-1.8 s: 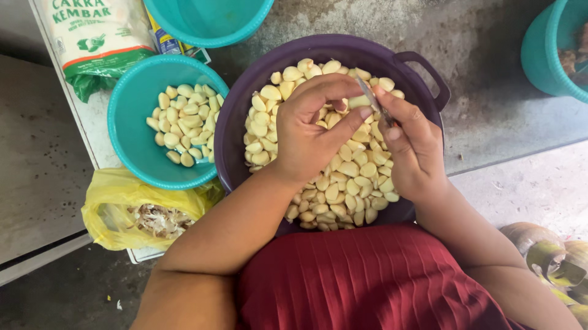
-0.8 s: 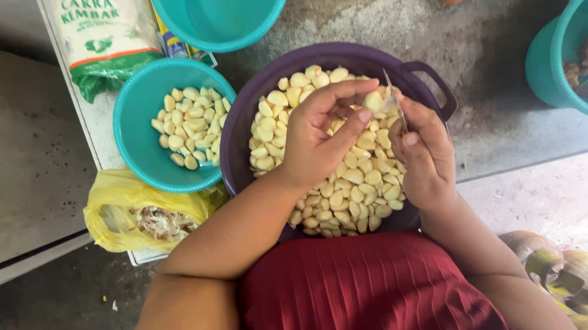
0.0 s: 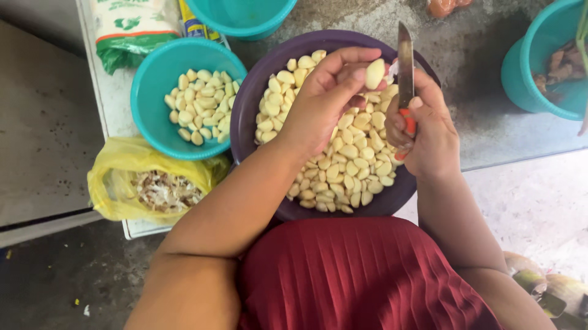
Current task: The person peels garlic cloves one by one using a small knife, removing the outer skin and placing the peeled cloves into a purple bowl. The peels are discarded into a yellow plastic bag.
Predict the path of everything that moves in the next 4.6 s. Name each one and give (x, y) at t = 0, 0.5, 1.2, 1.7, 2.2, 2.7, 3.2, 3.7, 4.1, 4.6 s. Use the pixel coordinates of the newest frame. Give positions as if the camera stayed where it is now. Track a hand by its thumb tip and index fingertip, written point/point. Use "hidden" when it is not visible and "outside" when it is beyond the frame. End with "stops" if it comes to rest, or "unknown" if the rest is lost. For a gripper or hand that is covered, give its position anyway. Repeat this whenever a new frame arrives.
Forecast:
small knife with orange handle: (405, 90) (383, 118) hidden hidden (294, 194) (438, 141) (438, 97) (392, 99) (370, 100) (368, 104)
pale garlic clove: hidden hidden hidden hidden hidden hidden hidden (379, 79) (360, 75) (357, 75)
right hand: (415, 103)/(399, 72) (397, 128)/(380, 101) (206, 180)/(197, 164) (223, 173)/(216, 147) (292, 213)/(290, 177) (431, 161)/(441, 123) (430, 117)/(433, 80) (408, 120)/(406, 77) (381, 120)/(379, 73) (377, 122)/(374, 76)

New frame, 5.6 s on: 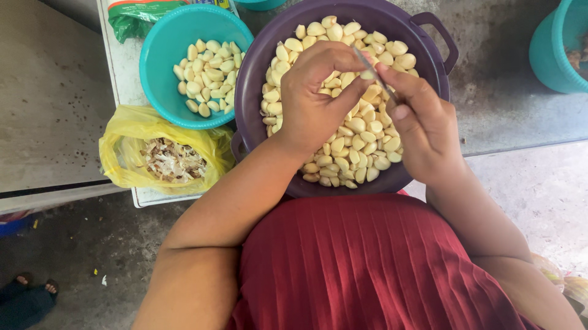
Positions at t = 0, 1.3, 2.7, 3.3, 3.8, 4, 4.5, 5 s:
small knife with orange handle: (385, 86) (389, 94) (392, 92) (396, 97) (286, 138) (236, 156) (213, 145) (223, 139)
pale garlic clove: (367, 72) (375, 70) (376, 71) (366, 86) (272, 130) (213, 146) (159, 184) (166, 180)
left hand: (368, 76)/(365, 67) (369, 86)/(367, 60) (368, 82)/(372, 69) (361, 91)/(369, 73) (270, 138)/(270, 120) (216, 153)/(209, 141) (162, 189)/(157, 178) (167, 186)/(164, 174)
right hand: (395, 106)/(388, 74) (400, 112)/(399, 69) (407, 109)/(398, 81) (406, 117)/(389, 83) (302, 154)/(282, 129) (255, 170)/(231, 147) (221, 155)/(215, 138) (226, 142)/(218, 124)

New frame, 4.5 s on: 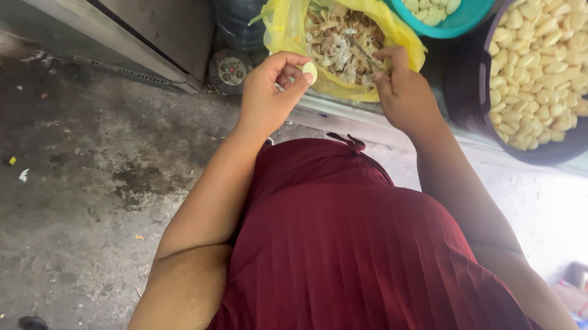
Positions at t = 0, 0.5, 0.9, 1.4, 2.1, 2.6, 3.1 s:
small knife with orange handle: (373, 60) (381, 61) (396, 67) (431, 114) outside outside outside
pale garlic clove: (310, 72) (320, 71) (326, 71) (396, 3) hidden hidden hidden
left hand: (311, 78)/(309, 64) (319, 78)/(321, 63) (326, 79)/(329, 62) (387, 18)/(379, 8) (552, 59)/(571, 40) (532, 40)/(533, 34) (519, 50)/(523, 36)
right hand: (376, 76)/(380, 54) (384, 65)/(387, 42) (388, 70)/(405, 39) (413, 135)/(431, 106) (587, 141)/outside outside outside

